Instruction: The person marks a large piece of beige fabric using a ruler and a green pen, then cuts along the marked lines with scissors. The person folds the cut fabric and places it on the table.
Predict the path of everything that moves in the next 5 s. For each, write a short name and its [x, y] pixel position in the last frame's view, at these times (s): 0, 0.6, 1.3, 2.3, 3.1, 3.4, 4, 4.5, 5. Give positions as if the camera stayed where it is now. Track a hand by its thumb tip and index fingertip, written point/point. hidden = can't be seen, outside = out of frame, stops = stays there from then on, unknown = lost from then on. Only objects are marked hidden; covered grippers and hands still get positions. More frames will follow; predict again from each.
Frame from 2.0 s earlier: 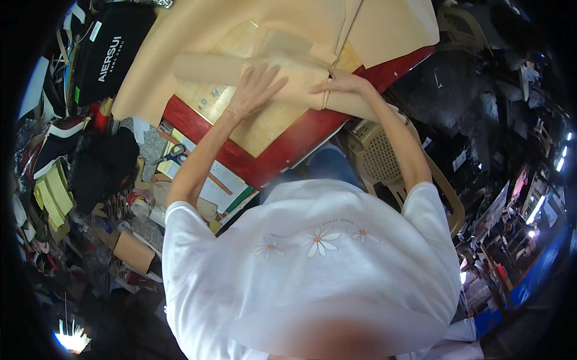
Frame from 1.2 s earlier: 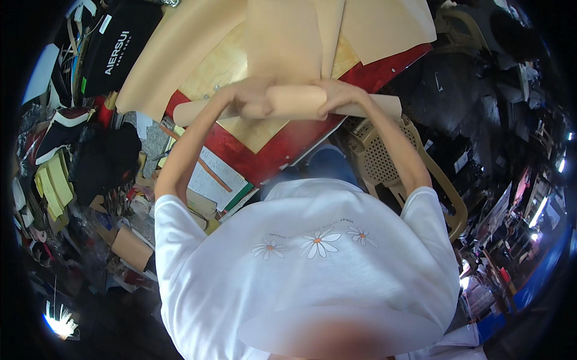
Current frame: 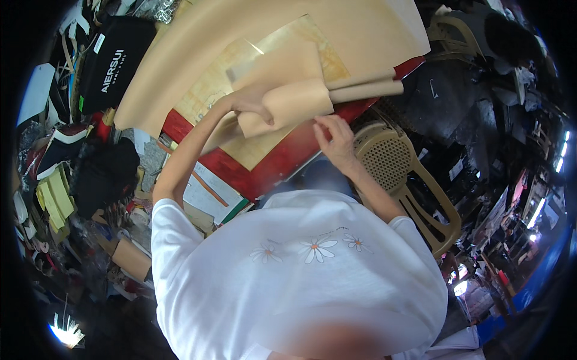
roll of beige fabric: [287, 106] [271, 94] [259, 94] [264, 93] [264, 93] [264, 93] [264, 93] [261, 91] [260, 88]
green pen: hidden hidden [179, 181] [248, 154] [264, 69] [240, 86] [288, 91] [267, 91] [271, 100]
left hand: [268, 120]/[283, 87] [281, 91]/[269, 70] [265, 87]/[252, 76] [259, 153]/[251, 144] [289, 113]/[289, 116] [286, 120]/[285, 121] [330, 144]/[328, 140] [233, 102]/[222, 93] [238, 97]/[228, 89]
right hand: [315, 128]/[318, 118] [279, 79]/[278, 68] [270, 58]/[267, 50] [254, 149]/[238, 143] [270, 65]/[266, 58] [270, 84]/[256, 73] [278, 89]/[269, 91] [257, 99]/[258, 101] [260, 107]/[261, 106]

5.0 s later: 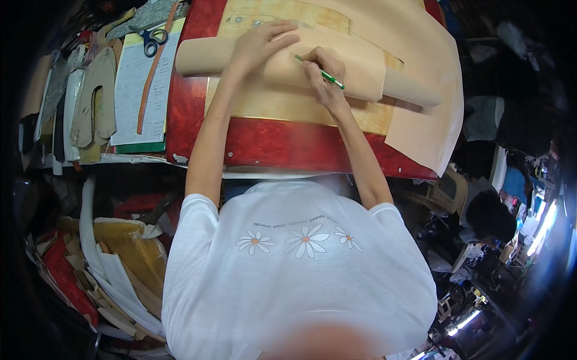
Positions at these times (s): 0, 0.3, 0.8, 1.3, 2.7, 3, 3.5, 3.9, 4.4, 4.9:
green pen: [321, 72] [329, 73] [337, 73] [343, 76] [371, 75] [370, 75] [312, 92] [382, 86] [334, 78] [344, 81]
right hand: [305, 64]/[306, 65] [315, 62]/[316, 62] [322, 62]/[323, 63] [334, 62]/[335, 65] [363, 60]/[361, 64] [361, 62]/[361, 65] [301, 78]/[302, 76] [372, 70]/[370, 72] [321, 68]/[319, 71] [340, 68]/[338, 71]

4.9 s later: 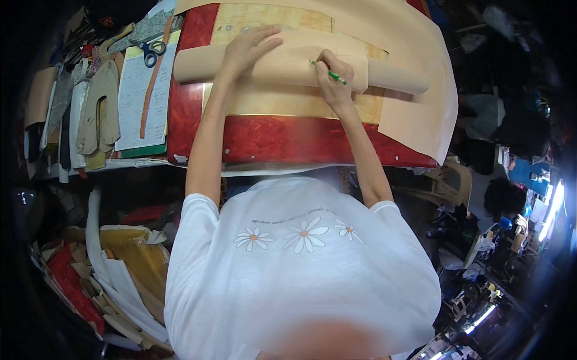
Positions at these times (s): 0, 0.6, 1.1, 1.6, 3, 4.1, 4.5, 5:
green pen: [329, 73] [358, 71] [383, 73] [371, 79] [369, 80] [370, 76] [300, 52] [289, 63]
left hand: [278, 41]/[276, 32] [277, 41]/[276, 31] [289, 36]/[275, 30] [284, 31]/[274, 29] [273, 25]/[270, 27] [286, 39]/[273, 31] [271, 34]/[272, 35] [274, 37]/[273, 35]
right hand: [324, 61]/[323, 65] [349, 61]/[348, 66] [374, 60]/[371, 57] [364, 66]/[363, 63] [360, 65]/[361, 63] [355, 63]/[352, 63] [285, 47]/[281, 47] [275, 55]/[275, 54]

